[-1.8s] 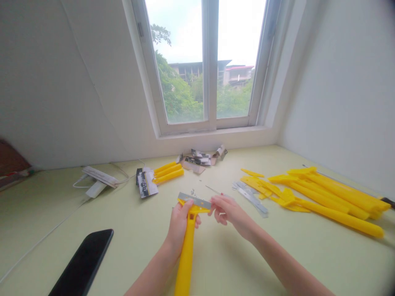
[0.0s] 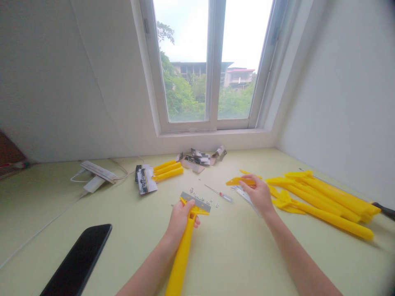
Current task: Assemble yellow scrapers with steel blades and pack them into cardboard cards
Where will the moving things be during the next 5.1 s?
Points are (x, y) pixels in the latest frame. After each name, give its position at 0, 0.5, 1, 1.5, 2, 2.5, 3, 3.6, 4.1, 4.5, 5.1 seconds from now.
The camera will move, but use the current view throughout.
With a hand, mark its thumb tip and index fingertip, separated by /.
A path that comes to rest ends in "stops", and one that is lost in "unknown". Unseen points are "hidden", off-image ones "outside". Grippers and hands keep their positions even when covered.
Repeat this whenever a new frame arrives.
yellow scraper handle with steel blade: (186, 237) (190, 246) (190, 246) (189, 247) (187, 246) (187, 245) (186, 244) (186, 242) (190, 240) (186, 235) (181, 229)
yellow blade clamp plate: (241, 182) (214, 201) (206, 210) (204, 211) (201, 210) (200, 210) (198, 209) (197, 206) (199, 203) (189, 196) (181, 192)
left hand: (195, 199)/(196, 205) (204, 206)/(207, 210) (206, 208)/(210, 211) (204, 205)/(208, 207) (197, 199)/(203, 210) (188, 195)/(201, 209) (195, 199)/(200, 208) (194, 198)/(199, 204) (200, 203)/(205, 208) (190, 196)/(193, 202) (183, 192)/(184, 201)
right hand: (241, 180)/(241, 178) (216, 196)/(212, 194) (208, 210)/(201, 201) (207, 210)/(202, 211) (206, 209)/(203, 210) (204, 210)/(201, 209) (203, 210)/(199, 207) (203, 207)/(208, 212) (207, 204)/(214, 212) (214, 193)/(211, 197) (220, 202)/(215, 204)

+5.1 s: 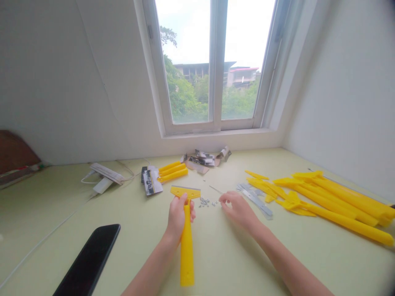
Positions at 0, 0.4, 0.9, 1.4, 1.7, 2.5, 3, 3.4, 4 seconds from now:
yellow blade clamp plate: (186, 193) (190, 196) (192, 197) (196, 199) (196, 197) (191, 196) (193, 196) (195, 198) (196, 199)
small metal screw: hidden hidden hidden hidden hidden hidden hidden (211, 196) (204, 204)
left hand: (188, 193)/(189, 202) (193, 197)/(194, 202) (194, 198)/(195, 202) (196, 199)/(198, 204) (195, 197)/(198, 202) (194, 197)/(195, 202) (195, 198)/(196, 203) (197, 199)/(198, 204) (200, 200)/(201, 205)
right hand: (226, 204)/(220, 206) (211, 203)/(208, 205) (213, 201)/(209, 205) (212, 201)/(210, 206) (214, 195)/(211, 197) (215, 199)/(211, 201) (216, 202)/(212, 205) (214, 195)/(212, 201) (207, 203)/(206, 207)

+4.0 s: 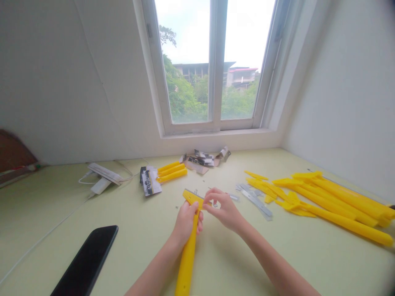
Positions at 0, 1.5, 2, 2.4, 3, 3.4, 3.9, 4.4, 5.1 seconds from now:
yellow scraper handle with steel blade: (191, 236) (191, 238) (191, 238) (190, 238) (191, 241) (197, 246) stops
yellow blade clamp plate: (195, 200) (196, 201) (198, 202) (198, 202) (201, 205) (212, 219) (212, 220) stops
small metal screw: (204, 205) (205, 207) (206, 207) (205, 207) (208, 211) (216, 223) stops
left hand: (200, 201)/(200, 206) (200, 202)/(202, 206) (199, 202)/(201, 205) (199, 202)/(200, 206) (201, 205)/(204, 209) (210, 216)/(215, 219) stops
right hand: (206, 204)/(205, 208) (206, 206)/(206, 203) (207, 202)/(204, 202) (219, 202)/(217, 205) (220, 203)/(217, 206) (205, 206)/(202, 207) (205, 210)/(204, 209) stops

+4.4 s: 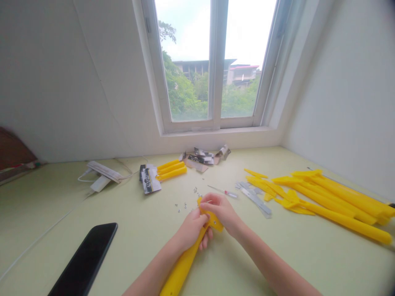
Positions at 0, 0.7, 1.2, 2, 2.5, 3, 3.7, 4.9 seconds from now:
yellow scraper handle with steel blade: (196, 245) (196, 245) (196, 245) (196, 245) (196, 245) (194, 243) (195, 243) (207, 214)
yellow blade clamp plate: (211, 218) (211, 220) (211, 217) (211, 216) (210, 217) (209, 213) (212, 215) (218, 209)
left hand: (209, 215)/(214, 217) (210, 214)/(213, 217) (210, 213)/(214, 219) (209, 214)/(213, 217) (209, 214)/(213, 216) (209, 211)/(212, 213) (210, 215)/(216, 216) (205, 225)/(221, 215)
right hand: (202, 206)/(203, 206) (202, 208)/(201, 206) (203, 205)/(203, 204) (204, 207)/(205, 207) (205, 207)/(202, 208) (207, 203)/(202, 203) (207, 206)/(208, 210) (217, 199)/(218, 203)

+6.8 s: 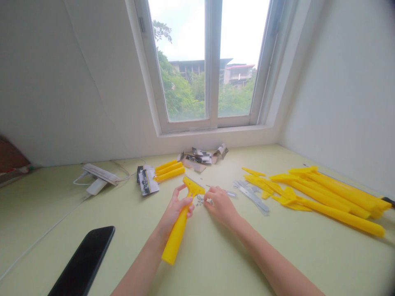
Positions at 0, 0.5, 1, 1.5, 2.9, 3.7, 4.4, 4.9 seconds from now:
yellow scraper handle with steel blade: (180, 222) (180, 222) (188, 230) (188, 230) (183, 224) stops
yellow blade clamp plate: (194, 186) (196, 186) (205, 193) (205, 194) (195, 187) stops
small screwdriver with clear and red handle: (223, 192) (223, 192) (223, 192) (223, 192) (224, 179) (219, 184) (216, 184) (216, 187)
left hand: (194, 197)/(188, 185) (195, 198)/(189, 185) (205, 207)/(202, 193) (205, 208)/(201, 193) (195, 199)/(190, 186) (193, 198)/(188, 185) (194, 199)/(189, 186) (196, 200)/(190, 187)
right hand: (206, 200)/(205, 204) (213, 189)/(211, 192) (207, 190)/(205, 191) (207, 191)/(204, 192) (229, 182)/(226, 184) (224, 185)/(218, 186) (223, 186)/(216, 187) (220, 188)/(218, 188)

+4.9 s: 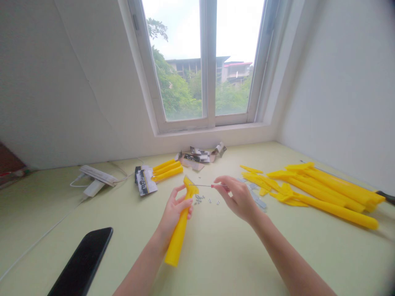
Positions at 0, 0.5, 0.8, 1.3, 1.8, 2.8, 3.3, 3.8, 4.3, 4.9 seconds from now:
right hand: (218, 187)/(215, 187) (220, 184)/(221, 185) (222, 182)/(225, 191) (221, 185)/(221, 186) (221, 187)/(218, 186) (220, 185)/(221, 188) (220, 185)/(220, 183) (220, 185)/(218, 183) (219, 185)/(221, 188) (216, 186)/(221, 191)

